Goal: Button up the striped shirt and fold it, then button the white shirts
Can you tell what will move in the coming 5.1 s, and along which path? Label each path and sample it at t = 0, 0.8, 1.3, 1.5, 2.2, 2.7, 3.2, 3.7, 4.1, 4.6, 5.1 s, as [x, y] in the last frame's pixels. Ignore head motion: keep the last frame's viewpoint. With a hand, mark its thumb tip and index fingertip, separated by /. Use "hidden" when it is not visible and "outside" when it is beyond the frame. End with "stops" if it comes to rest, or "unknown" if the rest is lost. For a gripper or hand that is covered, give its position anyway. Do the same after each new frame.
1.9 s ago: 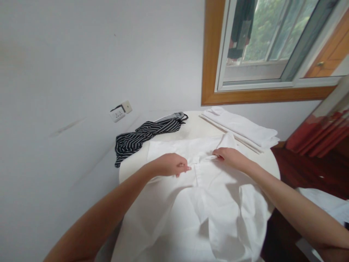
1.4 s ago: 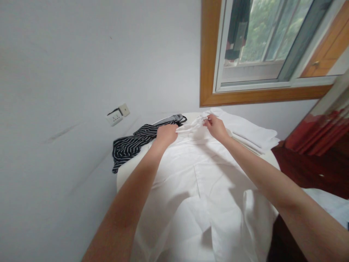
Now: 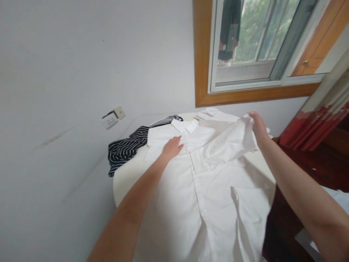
white button-up shirt: [197, 189] [199, 191] [198, 194] [197, 194] [197, 189] [199, 197] [197, 192] [195, 184] stops
left hand: [183, 145]/[181, 137] [189, 144]/[188, 145] [148, 153]/[145, 155] [133, 155]/[134, 152] [181, 145]/[185, 139] [180, 140]/[184, 138] [182, 145]/[185, 139] [184, 143]/[187, 141] stops

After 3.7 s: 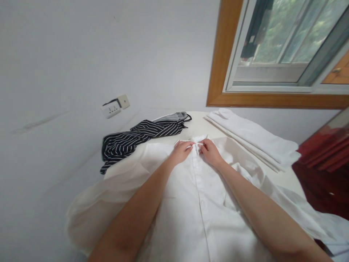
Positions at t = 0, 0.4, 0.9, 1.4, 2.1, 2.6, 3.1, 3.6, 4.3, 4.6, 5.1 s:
white button-up shirt: [200, 200] [199, 202] [200, 203] [201, 204] [200, 206] [200, 207] [200, 208] [202, 208] [201, 208] [202, 208] [204, 204]
left hand: [191, 147]/[195, 145] [192, 149]/[195, 146] [193, 149]/[197, 147] [193, 150]/[196, 147] [195, 150]/[195, 149] [194, 148]/[193, 148] [194, 149]/[192, 149] [196, 149]/[192, 148] [192, 145]/[191, 144] [194, 149]/[198, 149] [198, 157]/[201, 158]
right hand: [200, 145]/[200, 147] [200, 145]/[200, 148] [200, 144]/[199, 147] [200, 144]/[199, 147] [199, 146]/[198, 149] [198, 154]/[194, 146] [198, 153]/[195, 150] [198, 151]/[198, 150] [199, 148]/[203, 153] [204, 141]/[205, 146] [207, 135]/[207, 140]

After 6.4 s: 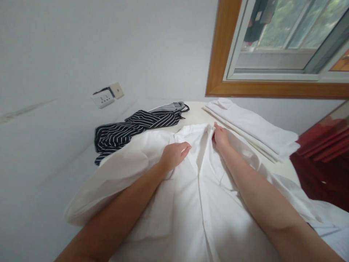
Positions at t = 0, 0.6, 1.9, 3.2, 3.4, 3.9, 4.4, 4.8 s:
white button-up shirt: [201, 195] [199, 189] [200, 189] [203, 193] [201, 194] [200, 182] stops
left hand: [189, 148]/[189, 148] [188, 144]/[187, 143] [196, 165]/[199, 163] [196, 163]/[195, 166] [197, 165]/[195, 163] [201, 158]/[204, 157] [195, 161]/[196, 160] [197, 161]/[197, 160]
right hand: [214, 121]/[212, 130] [206, 118]/[207, 127] [206, 157]/[204, 159] [213, 154]/[211, 156] [211, 148]/[210, 149] [212, 132]/[211, 132] [209, 134]/[208, 134] [208, 135]/[208, 134]

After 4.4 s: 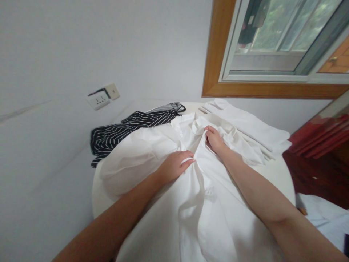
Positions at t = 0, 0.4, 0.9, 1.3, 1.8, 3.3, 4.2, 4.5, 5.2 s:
left hand: [193, 161]/[194, 159] [194, 160]/[195, 159] [194, 160]/[196, 160] [193, 161]/[195, 160] [172, 135]/[173, 129] [192, 162]/[195, 161] [193, 165]/[190, 168] [194, 165]/[192, 168] [191, 161]/[195, 162]
right hand: [206, 135]/[205, 134] [205, 135]/[205, 134] [206, 135]/[205, 134] [208, 134]/[207, 133] [204, 134]/[198, 126] [197, 153]/[201, 161] [197, 168]/[191, 166] [193, 170]/[192, 167] [199, 163]/[194, 163]

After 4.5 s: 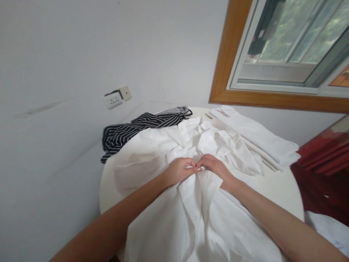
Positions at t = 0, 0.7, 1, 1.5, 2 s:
left hand: [199, 169]/[197, 171] [197, 164]/[200, 166] [185, 149]/[187, 150] [194, 165]/[199, 167] [181, 128]/[181, 126]
right hand: [198, 173]/[197, 170] [205, 167]/[200, 166] [207, 166]/[204, 165] [202, 180]/[198, 183] [209, 126]/[207, 122]

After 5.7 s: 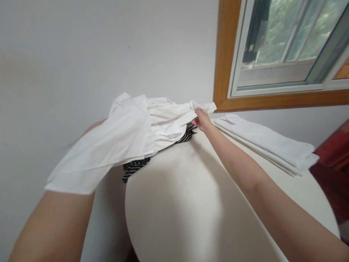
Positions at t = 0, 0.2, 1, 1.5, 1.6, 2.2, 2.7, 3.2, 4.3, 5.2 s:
white button-up shirt: [136, 131] [149, 131] [158, 140] [162, 143] [160, 143] [159, 146] stops
pale lilac-white shirt: [264, 140] [264, 140] [264, 140] [264, 140] [264, 140] [264, 137] [264, 137] [242, 187] [224, 180] [211, 196]
right hand: [194, 112]/[194, 111] [185, 119]/[185, 118] [188, 135]/[188, 135] [206, 159]/[204, 157] [213, 160]/[211, 159] [262, 145]/[263, 141] [268, 136]/[263, 129] [250, 188]/[239, 188] [231, 172]/[225, 162] [278, 218]/[267, 216]

